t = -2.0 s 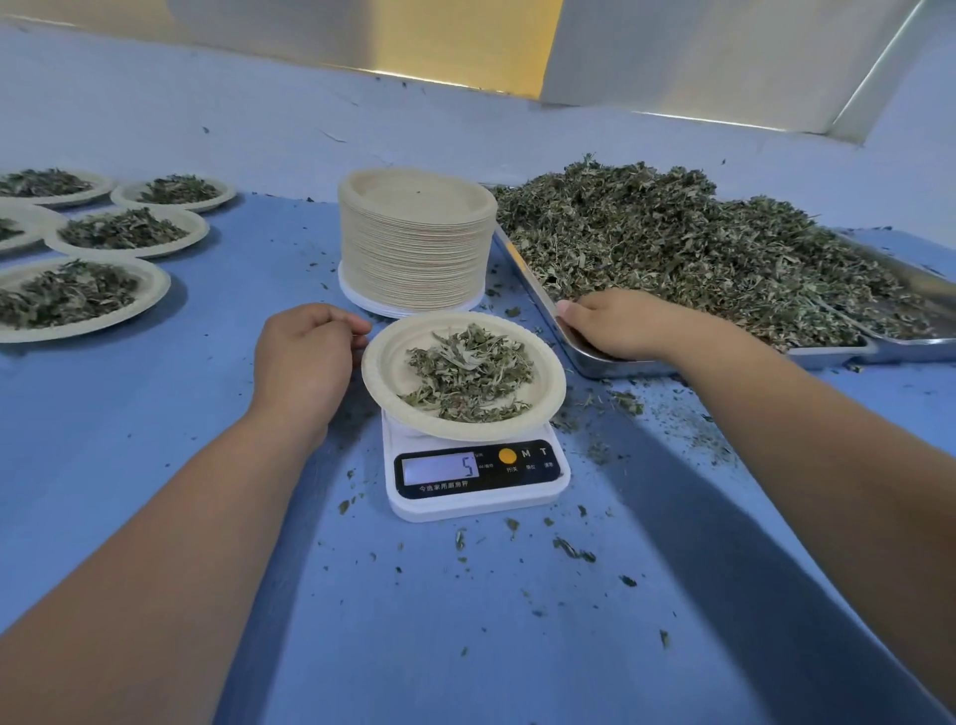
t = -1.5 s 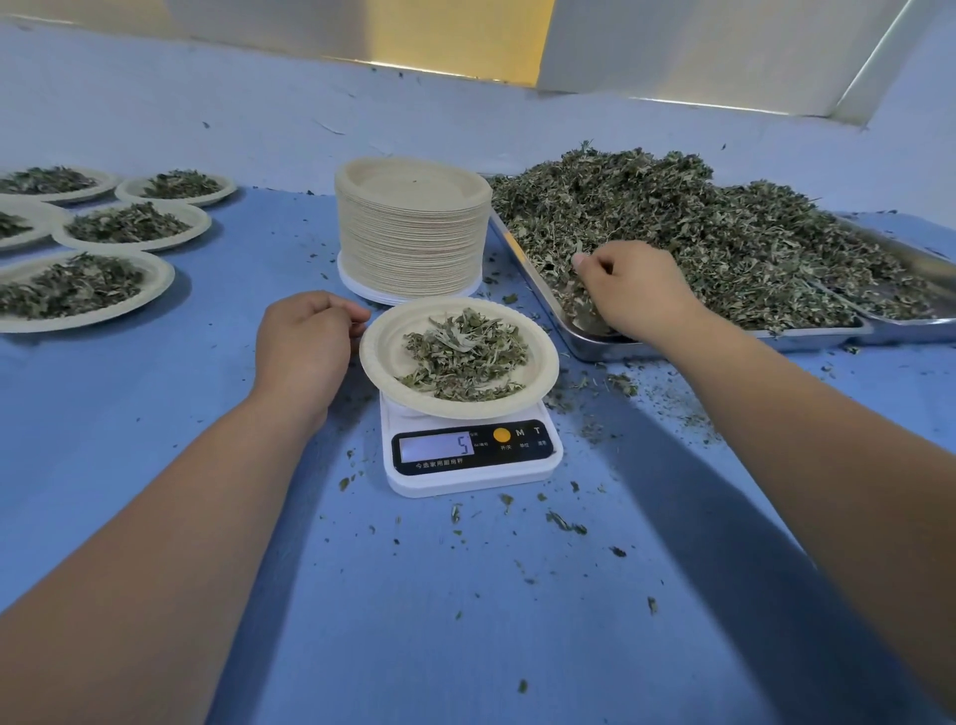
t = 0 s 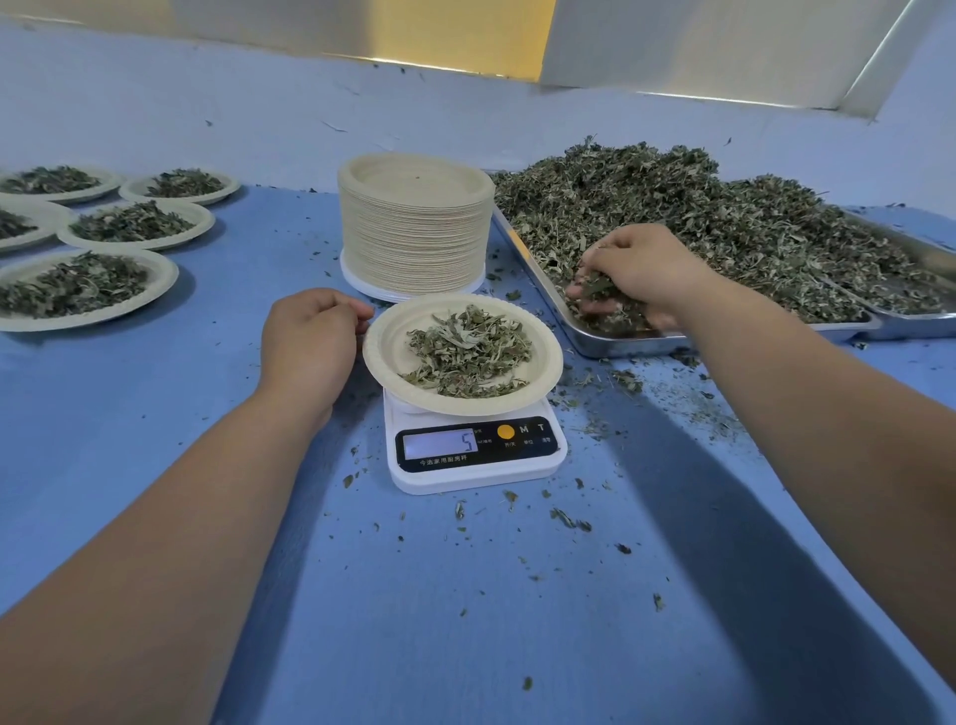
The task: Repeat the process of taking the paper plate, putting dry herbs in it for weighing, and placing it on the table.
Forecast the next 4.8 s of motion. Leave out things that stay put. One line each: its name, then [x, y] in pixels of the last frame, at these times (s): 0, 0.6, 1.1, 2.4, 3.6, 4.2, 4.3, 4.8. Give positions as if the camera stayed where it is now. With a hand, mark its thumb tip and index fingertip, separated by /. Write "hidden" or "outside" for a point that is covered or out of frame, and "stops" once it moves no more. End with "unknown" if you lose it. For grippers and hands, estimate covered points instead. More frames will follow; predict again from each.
beige paper plate: [463, 354] [463, 354] [463, 354] [463, 354] [463, 354] [467, 354] [462, 353] [428, 325]
handful of dried herbs: [605, 294] [594, 248] [443, 278] hidden hidden hidden hidden hidden
left hand: [340, 325]/[373, 315] [341, 324]/[375, 315] [347, 326]/[377, 317] [394, 301]/[419, 298] [423, 314]/[446, 311] [404, 291]/[409, 276] [390, 306]/[400, 276] [326, 325]/[349, 256]
right hand: [590, 261]/[587, 271] [576, 226]/[594, 258] [400, 196]/[424, 234] [599, 285]/[597, 274] [586, 285]/[579, 281] [532, 314]/[536, 303] [531, 320]/[540, 317] [468, 387]/[494, 363]

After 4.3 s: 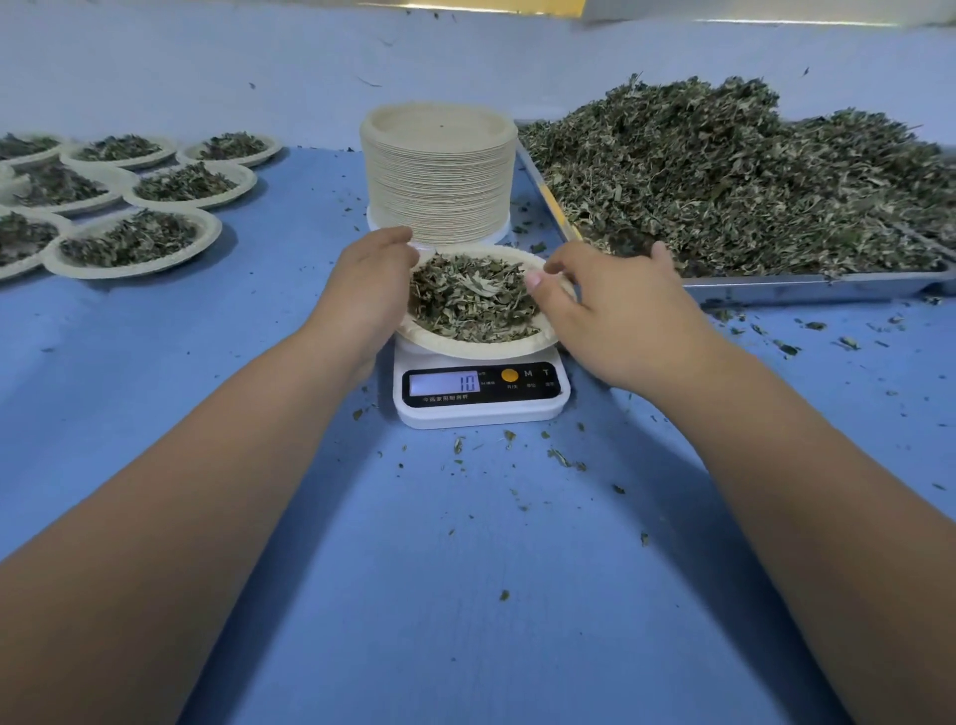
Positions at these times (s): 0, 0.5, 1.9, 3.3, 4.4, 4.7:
beige paper plate: [475, 300] [436, 269] [55, 353] [30, 341] stops
left hand: [404, 252]/[416, 225] [341, 269]/[362, 202] outside [276, 266]/[302, 233] [430, 159]/[456, 113] [415, 162]/[435, 161]
right hand: [538, 263]/[553, 263] [462, 323]/[494, 303] [6, 415]/[110, 372] [309, 275]/[302, 282] [605, 260]/[599, 264] [606, 264]/[600, 268]

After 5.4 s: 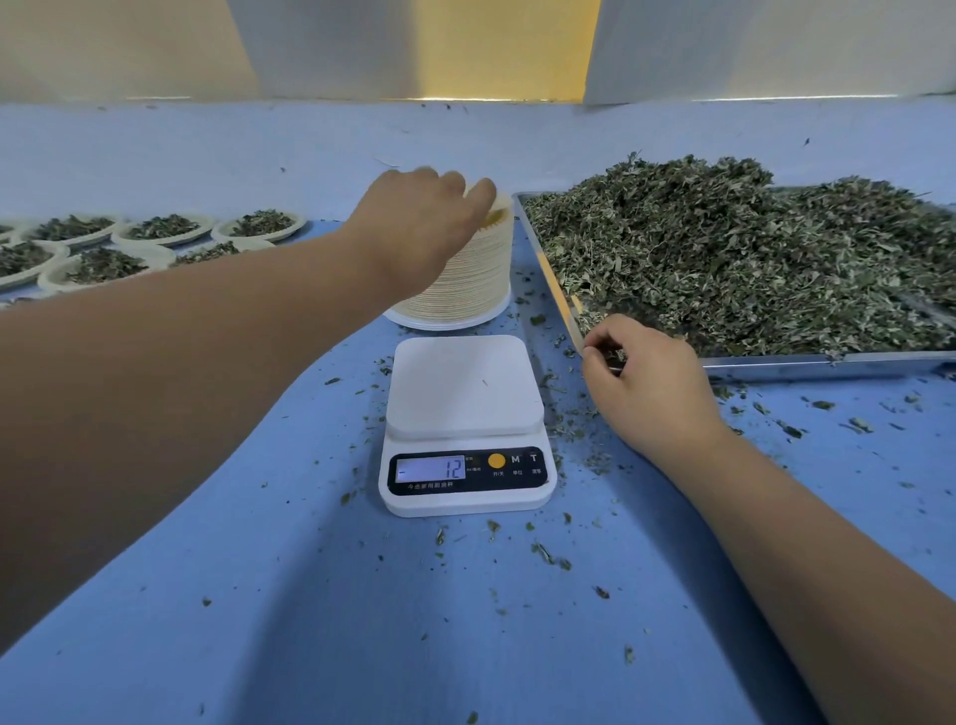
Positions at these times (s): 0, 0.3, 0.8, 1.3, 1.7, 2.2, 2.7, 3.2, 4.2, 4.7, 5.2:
beige paper plate: [475, 206] [472, 202] [463, 372] [459, 397] stops
handful of dried herbs: hidden hidden hidden hidden hidden hidden hidden [603, 319] [461, 398] stops
left hand: [423, 220]/[462, 188] [392, 222]/[410, 210] [358, 371]/[377, 359] [322, 398]/[360, 341] [333, 356]/[352, 336] [315, 330]/[360, 342] [359, 332]/[380, 305] [373, 342]/[388, 315] [373, 348]/[389, 323] [374, 349]/[393, 326] [374, 348]/[393, 329]
right hand: [592, 347]/[587, 350] [591, 347]/[586, 350] [591, 320]/[594, 330] [568, 277]/[559, 267] [552, 282]/[560, 297] [600, 312]/[602, 328] [537, 313]/[580, 343] [582, 278]/[617, 324] [440, 292]/[450, 318] [620, 316]/[636, 336] [638, 336]/[665, 360]

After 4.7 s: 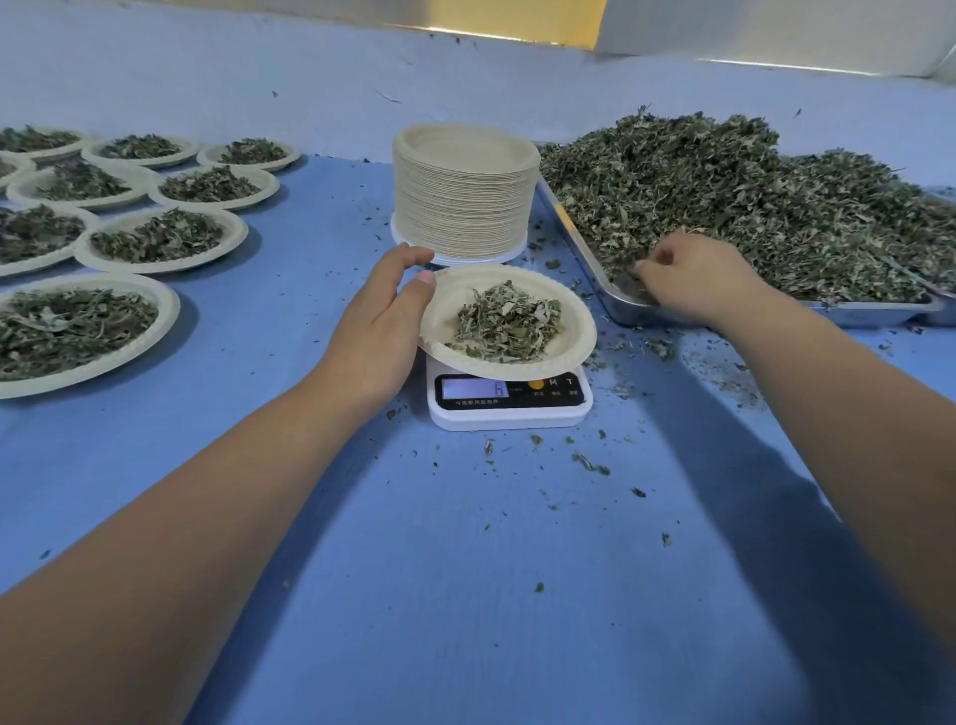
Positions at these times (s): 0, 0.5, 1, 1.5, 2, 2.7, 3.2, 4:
handful of dried herbs: hidden hidden hidden hidden hidden hidden [557, 183] [456, 281]
right hand: [641, 260]/[652, 280] [652, 281]/[676, 305] [650, 282]/[677, 293] [591, 245]/[588, 248] [607, 255]/[595, 278] [594, 269]/[645, 313] [530, 154]/[575, 217] [403, 214]/[462, 239]

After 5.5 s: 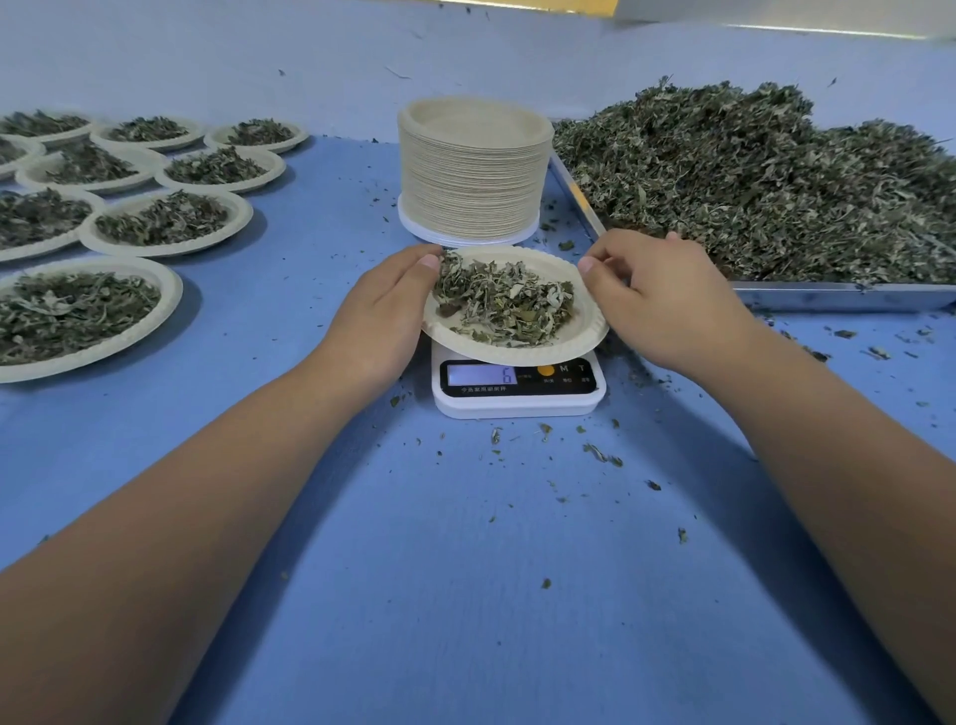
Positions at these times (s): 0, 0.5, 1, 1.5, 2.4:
beige paper plate: [514, 305] [497, 296] [218, 340] outside outside
left hand: [424, 253]/[449, 244] [420, 238]/[455, 239] [96, 291]/[159, 272] outside [410, 264]/[441, 249]
right hand: [593, 254]/[593, 271] [566, 250]/[574, 280] [288, 423]/[314, 355] outside/[82, 493] [542, 320]/[534, 314]

